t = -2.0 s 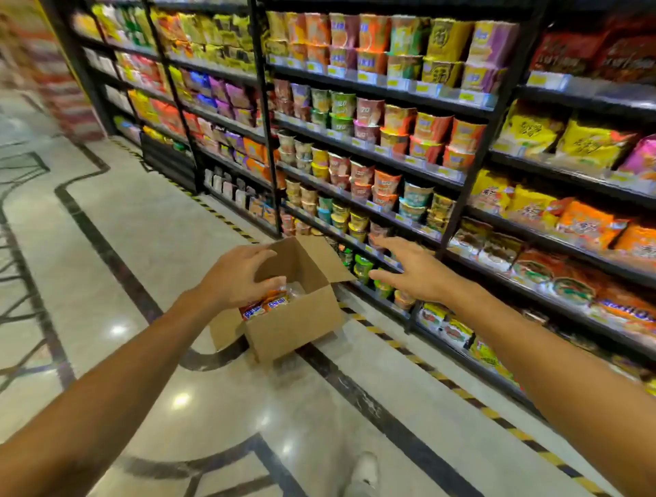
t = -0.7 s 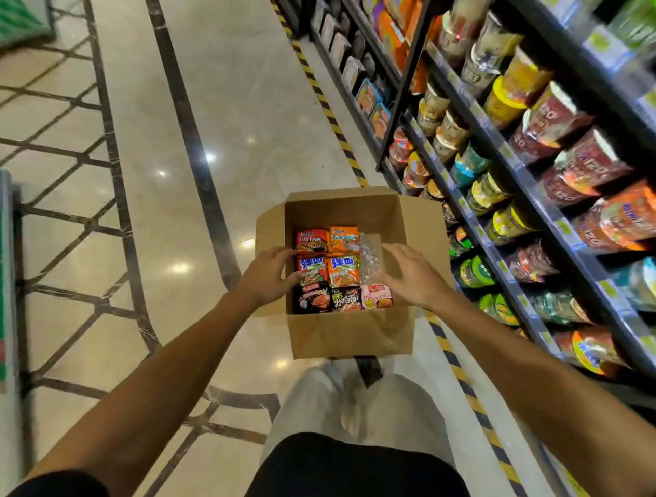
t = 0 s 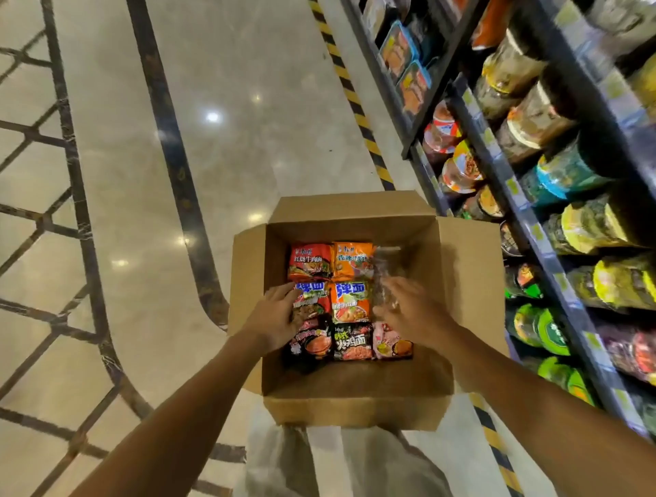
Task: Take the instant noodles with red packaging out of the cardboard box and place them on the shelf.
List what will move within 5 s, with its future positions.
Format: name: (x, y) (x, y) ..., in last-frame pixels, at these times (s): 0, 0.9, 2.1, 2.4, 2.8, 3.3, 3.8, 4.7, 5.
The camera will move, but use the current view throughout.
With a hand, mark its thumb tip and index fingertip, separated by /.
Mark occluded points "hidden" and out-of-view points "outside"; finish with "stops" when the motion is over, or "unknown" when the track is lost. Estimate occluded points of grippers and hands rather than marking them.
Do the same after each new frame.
red instant noodle packet: (311, 261) (311, 259) (292, 254) (292, 253) (300, 238) (275, 166) hidden hidden hidden
red instant noodle packet: hidden hidden (317, 259) (315, 258) (345, 248) (435, 205) hidden hidden hidden
left hand: (306, 312)/(299, 286) (311, 265)/(292, 262) (293, 268)/(287, 255) (294, 265)/(287, 253) (301, 253)/(296, 237) (286, 200)/(260, 159) unknown
right hand: (374, 304)/(383, 273) (343, 288)/(347, 270) (317, 268)/(325, 266) (311, 261)/(320, 267) (344, 255)/(349, 252) (442, 223)/(448, 209) unknown

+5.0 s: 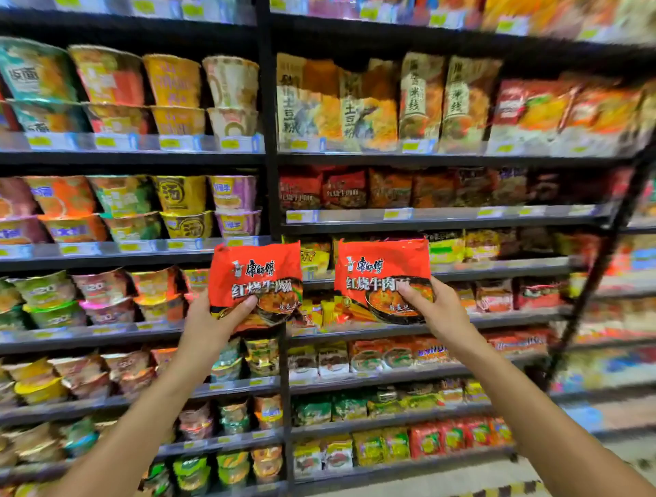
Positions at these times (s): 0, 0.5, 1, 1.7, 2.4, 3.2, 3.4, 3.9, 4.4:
red instant noodle packet: (255, 284) (299, 237) (308, 205) (325, 180) (309, 191) (297, 187) stops
red instant noodle packet: (382, 281) (404, 241) (380, 210) (382, 189) (372, 190) (344, 186) (342, 191) (346, 186) (348, 187)
left hand: (257, 300)/(245, 285) (295, 250)/(288, 238) (307, 213)/(299, 203) (319, 190)/(308, 174) (299, 198)/(289, 177) (320, 205)/(308, 193) (325, 211)/(317, 198) (326, 207)/(306, 203) (321, 209)/(309, 202)
right hand: (401, 285)/(396, 273) (417, 244)/(413, 244) (391, 210)/(389, 209) (393, 191)/(390, 188) (384, 189)/(380, 188) (353, 180)/(361, 194) (351, 189)/(364, 201) (344, 203)/(340, 200) (343, 205)/(342, 199)

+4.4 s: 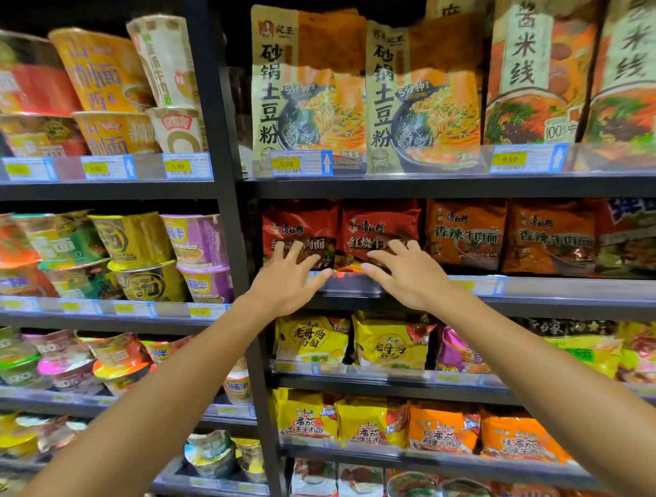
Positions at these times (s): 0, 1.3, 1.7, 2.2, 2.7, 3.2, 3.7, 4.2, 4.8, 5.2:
right hand: (367, 266)/(371, 251) outside outside outside outside outside outside outside outside outside

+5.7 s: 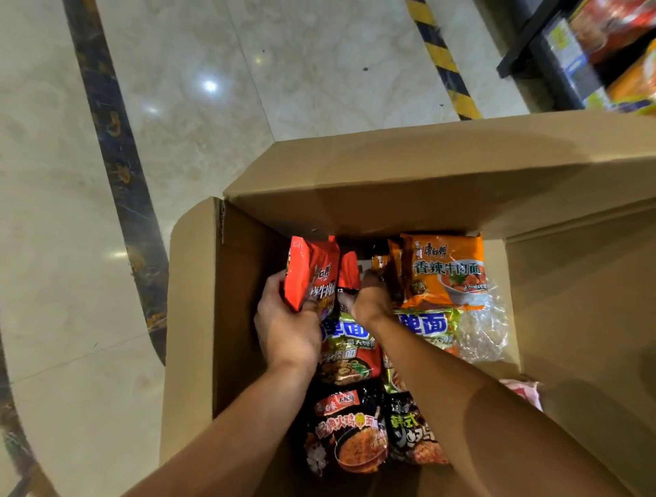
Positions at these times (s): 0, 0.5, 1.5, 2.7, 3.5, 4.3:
red instant noodle packet: (312, 275) (360, 262) hidden hidden hidden hidden
red instant noodle packet: (351, 275) (507, 255) hidden hidden hidden hidden
left hand: (308, 297)/(297, 271) (348, 322)/(326, 244) unknown
right hand: (341, 294)/(352, 284) (517, 280)/(515, 238) unknown

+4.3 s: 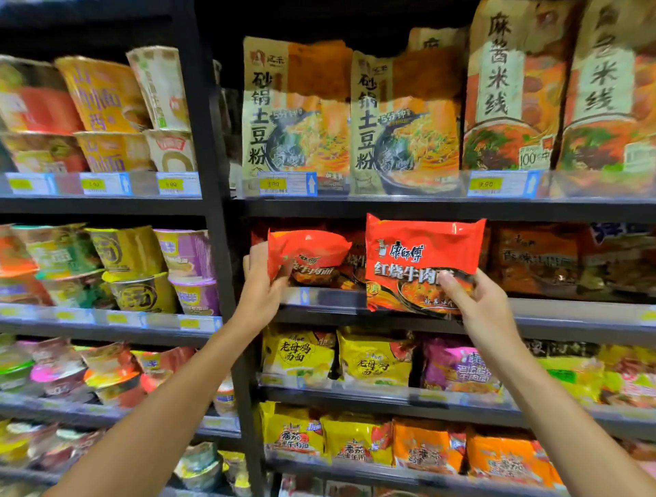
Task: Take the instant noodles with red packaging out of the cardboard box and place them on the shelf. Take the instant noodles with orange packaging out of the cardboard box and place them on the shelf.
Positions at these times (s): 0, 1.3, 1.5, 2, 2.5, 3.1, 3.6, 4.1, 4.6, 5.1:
red instant noodle packet: (308, 257) (285, 259) (288, 261) (283, 258) (283, 258) (283, 258) (283, 258) hidden hidden hidden
red instant noodle packet: (423, 265) (361, 255) (365, 261) (367, 260) (370, 259) (370, 259) hidden hidden hidden hidden
left hand: (281, 274)/(284, 246) (310, 282)/(300, 260) (316, 289)/(307, 262) (318, 299)/(316, 270) (314, 302)/(313, 270) (237, 358)/(239, 333) outside unknown
right hand: (443, 275)/(437, 263) (376, 258)/(387, 261) (378, 267)/(398, 279) (381, 286)/(369, 268) (348, 292)/(344, 263) (292, 349)/(282, 322) outside outside outside outside

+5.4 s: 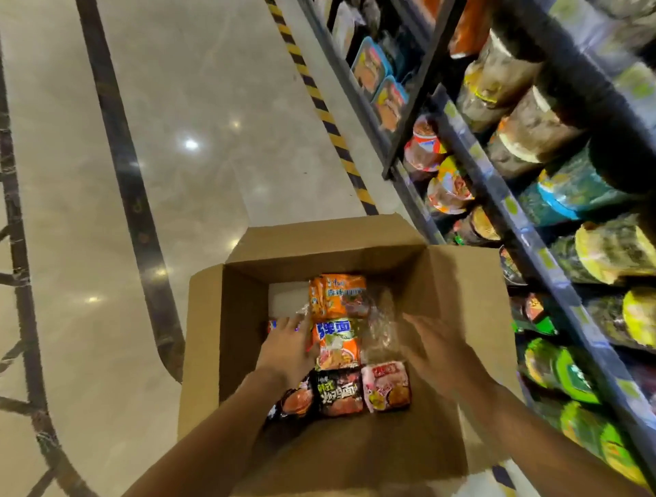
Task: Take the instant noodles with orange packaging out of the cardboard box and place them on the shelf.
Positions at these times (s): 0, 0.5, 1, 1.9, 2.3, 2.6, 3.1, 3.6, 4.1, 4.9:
orange instant noodle packet: (344, 295) (344, 295) (339, 299) (290, 303) (288, 303) (280, 294) hidden hidden hidden hidden
orange instant noodle packet: hidden (320, 287) (320, 287) (333, 296) (340, 297) (374, 288) hidden hidden hidden hidden
left hand: (318, 339)/(311, 309) (338, 309)/(325, 298) (338, 307)/(326, 300) (292, 311)/(284, 303) (290, 316)/(281, 307) (283, 310)/(266, 290) unknown
right hand: (405, 345)/(405, 312) (375, 337)/(376, 321) (368, 331)/(369, 319) (330, 305)/(346, 301) (333, 309)/(353, 300) (372, 314)/(387, 296) unknown

